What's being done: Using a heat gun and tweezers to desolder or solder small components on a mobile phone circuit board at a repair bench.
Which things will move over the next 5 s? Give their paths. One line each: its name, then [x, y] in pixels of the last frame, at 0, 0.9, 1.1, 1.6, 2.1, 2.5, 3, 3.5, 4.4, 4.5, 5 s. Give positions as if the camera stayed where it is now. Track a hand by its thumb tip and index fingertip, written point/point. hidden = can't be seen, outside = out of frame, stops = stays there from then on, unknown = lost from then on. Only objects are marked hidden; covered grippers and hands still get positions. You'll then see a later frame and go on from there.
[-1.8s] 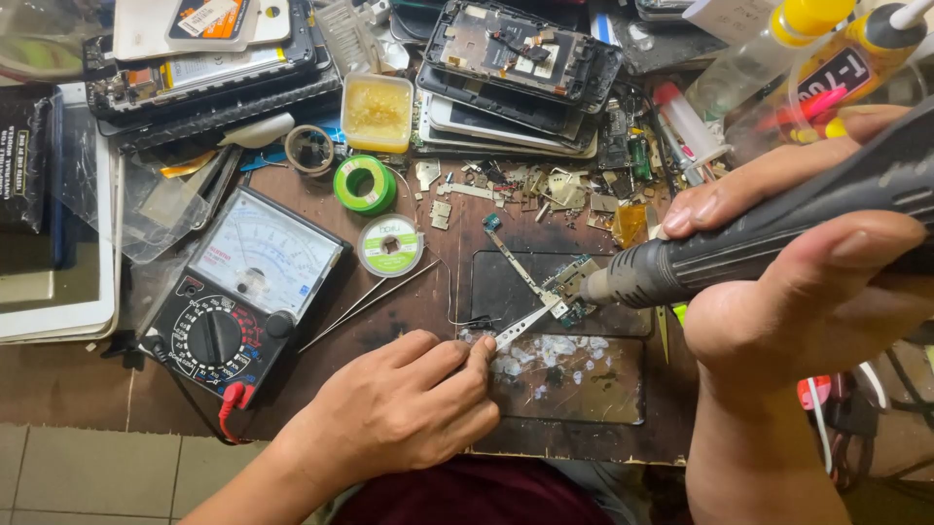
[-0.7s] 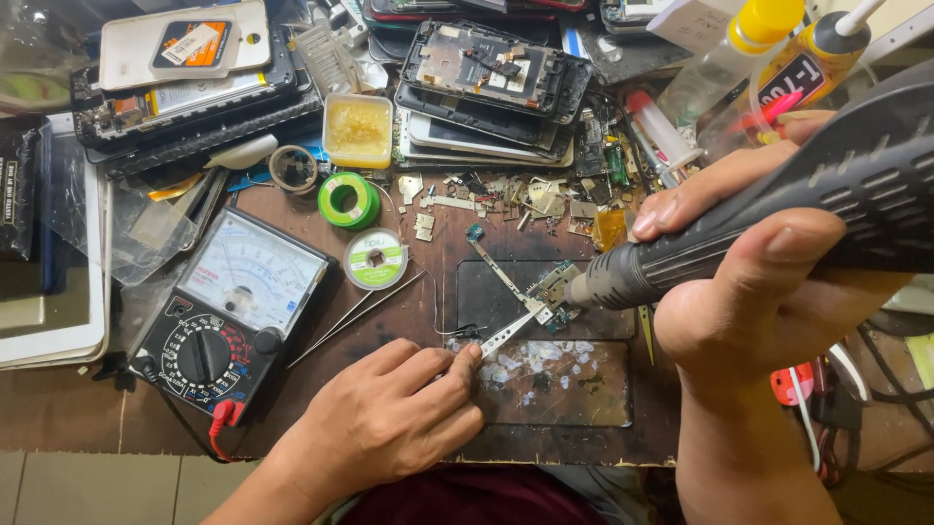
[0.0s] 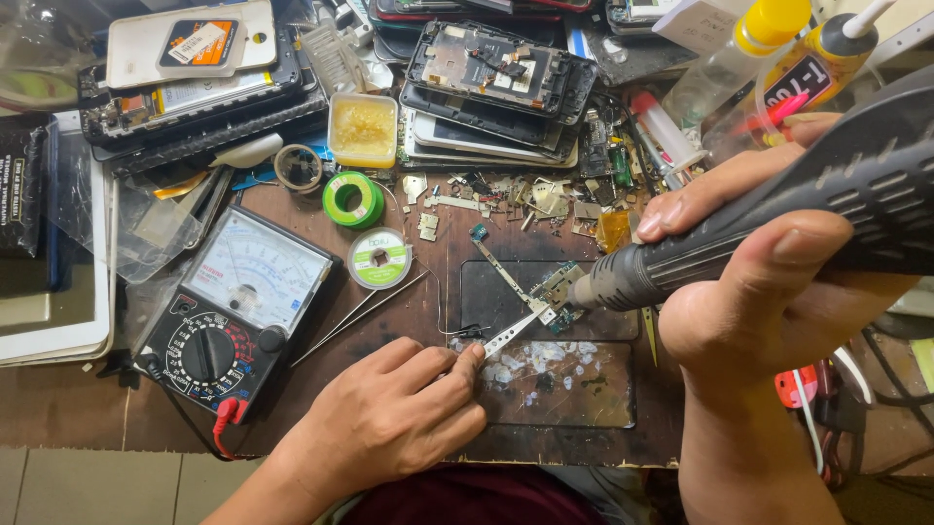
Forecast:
black hot air gun: [773, 229] [779, 222] [783, 217] [788, 209] [773, 222] [764, 228] [761, 229] [765, 226] [769, 224] stops
right hand: [799, 213]/[788, 168] [825, 193]/[795, 164] [839, 192]/[760, 190] [849, 165]/[820, 127] [820, 190]/[753, 191] [777, 217]/[741, 229] [777, 217]/[745, 215] [794, 205]/[753, 204] [811, 194]/[752, 183] [808, 196]/[771, 176] [827, 196]/[767, 169]

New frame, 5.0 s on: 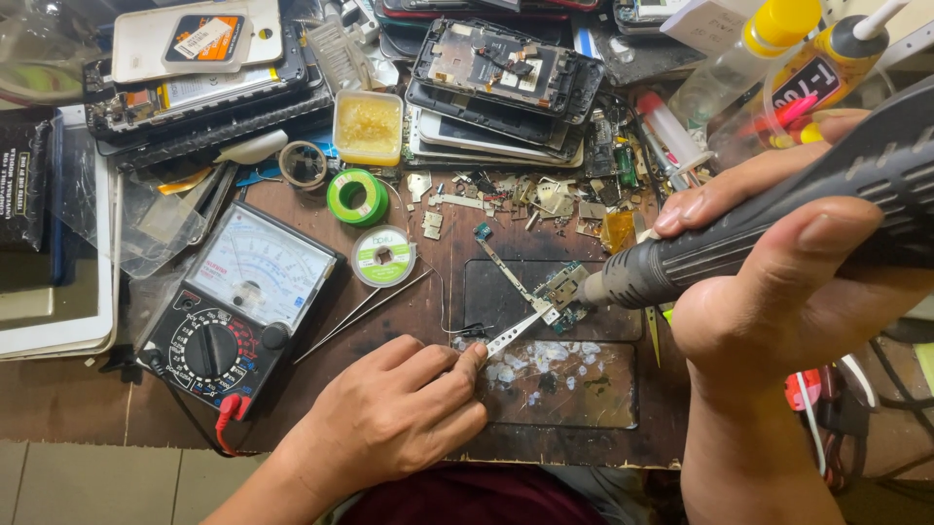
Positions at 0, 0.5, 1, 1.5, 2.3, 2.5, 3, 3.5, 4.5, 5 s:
black hot air gun: [784, 223] [785, 224] [775, 229] [775, 232] [729, 246] [720, 252] [718, 254] [725, 255] [731, 247] [733, 247]
perforated metal tweezers: [508, 337] [507, 337] [510, 336] [511, 334] [488, 317] [478, 316] [473, 317] [490, 309] [501, 309] [490, 311]
phone circuit board with long narrow arm: [562, 293] [562, 293] [559, 292] [559, 293] [547, 306] stops
left hand: [483, 394]/[460, 406] [484, 397]/[457, 406] [480, 395]/[455, 408] [479, 399]/[460, 404] [438, 352]/[437, 363] [428, 346]/[430, 357] [436, 338]/[443, 328] [435, 303]/[460, 305] [481, 305]/[449, 333] [468, 319]/[451, 337]
right hand: [842, 198]/[777, 170] [842, 198]/[782, 169] [806, 217]/[743, 239] [818, 209]/[799, 189] [813, 230]/[788, 175] [825, 235]/[784, 149] [826, 238]/[789, 150] [827, 241]/[776, 157] [827, 228]/[802, 150] [831, 231]/[808, 148]

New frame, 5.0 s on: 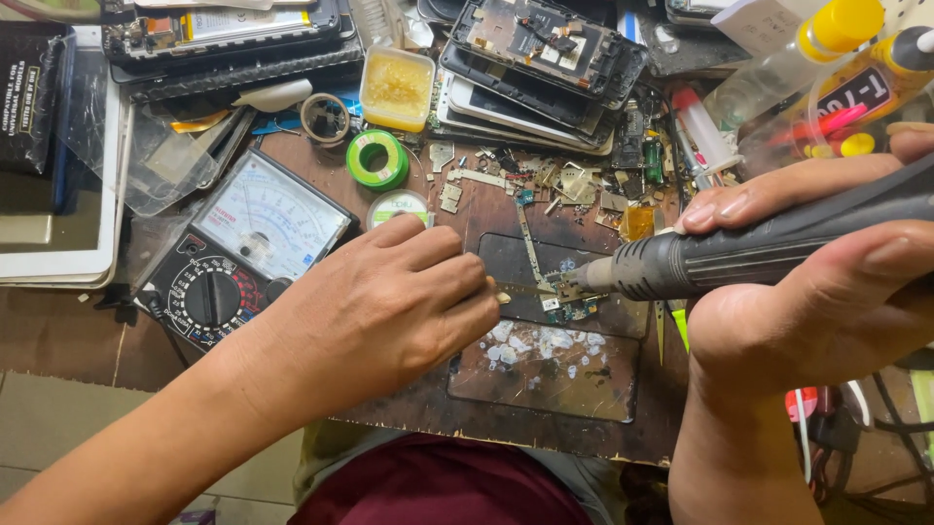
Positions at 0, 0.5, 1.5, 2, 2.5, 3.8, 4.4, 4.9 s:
black hot air gun: [781, 244] [777, 244] [770, 239] [745, 237] [736, 241] [741, 240] [745, 237] [748, 235]
perforated metal tweezers: [508, 289] [495, 293] stops
left hand: [484, 294]/[465, 311] [469, 303]/[466, 309] [467, 315]/[464, 315] stops
right hand: [907, 230]/[870, 151] [910, 225]/[874, 147] [893, 217]/[857, 153] [865, 215]/[747, 213] [863, 225]/[763, 218] [860, 221]/[758, 214] [873, 216]/[762, 211] [879, 209]/[770, 212]

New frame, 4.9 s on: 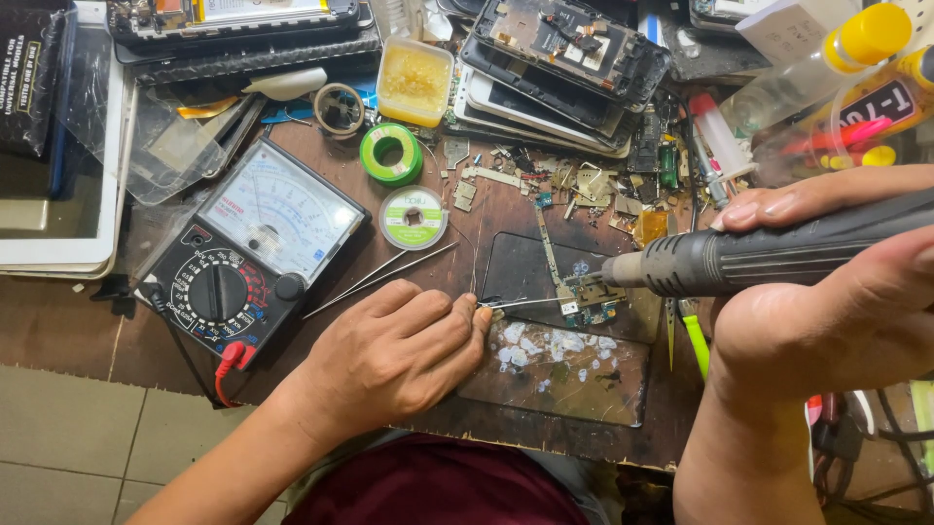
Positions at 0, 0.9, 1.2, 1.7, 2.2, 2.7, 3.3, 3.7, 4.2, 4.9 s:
black hot air gun: [790, 249] [781, 258] [785, 254] [783, 255] [786, 251] [788, 248] [782, 255] [782, 255] [807, 245] [833, 258]
left hand: [493, 322]/[480, 325] [490, 322]/[479, 325] [490, 321]/[480, 323] [492, 322]/[478, 325] [493, 322]/[480, 325] [490, 322]/[479, 325] [490, 321]/[477, 326] [490, 321]/[477, 326] [493, 321]/[480, 327] [484, 323]/[500, 308]
right hand: outside/[806, 225] [919, 244]/[787, 230] outside/[807, 228] [916, 238]/[791, 230] outside/[803, 228] outside/[808, 230] [919, 238]/[797, 228] [920, 238]/[789, 230] outside/[820, 222] outside/[908, 183]

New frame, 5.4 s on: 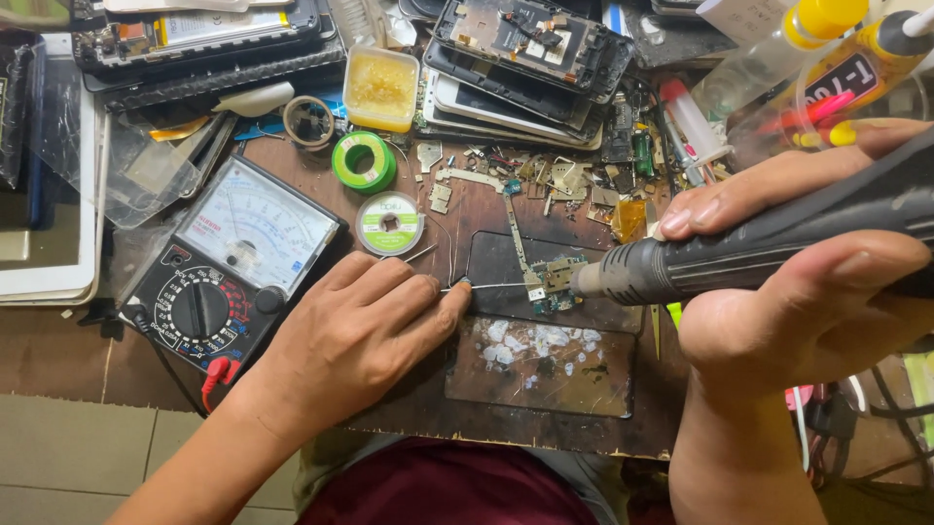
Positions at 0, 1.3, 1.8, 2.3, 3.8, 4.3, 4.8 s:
black hot air gun: [776, 239] [765, 239] [765, 239] [764, 241] [752, 244] stops
right hand: [878, 238]/[793, 200] [855, 231]/[829, 152] [858, 232]/[833, 157] [852, 231]/[834, 179] [841, 239]/[839, 166] [824, 249]/[805, 181] [845, 255]/[808, 156]

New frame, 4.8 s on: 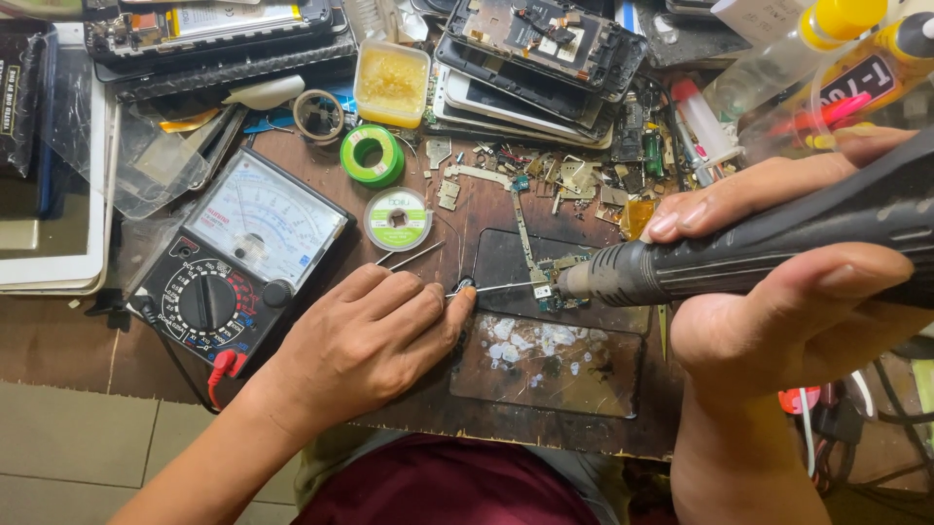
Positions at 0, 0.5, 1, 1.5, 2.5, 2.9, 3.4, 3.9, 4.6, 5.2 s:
right hand: [872, 255]/[829, 155] [858, 248]/[832, 153] [859, 249]/[815, 208] [890, 228]/[839, 146] [849, 258]/[816, 221] [862, 252]/[830, 163] [853, 249]/[827, 182] [852, 250]/[815, 208] [890, 223]/[842, 152] [895, 225]/[840, 154]

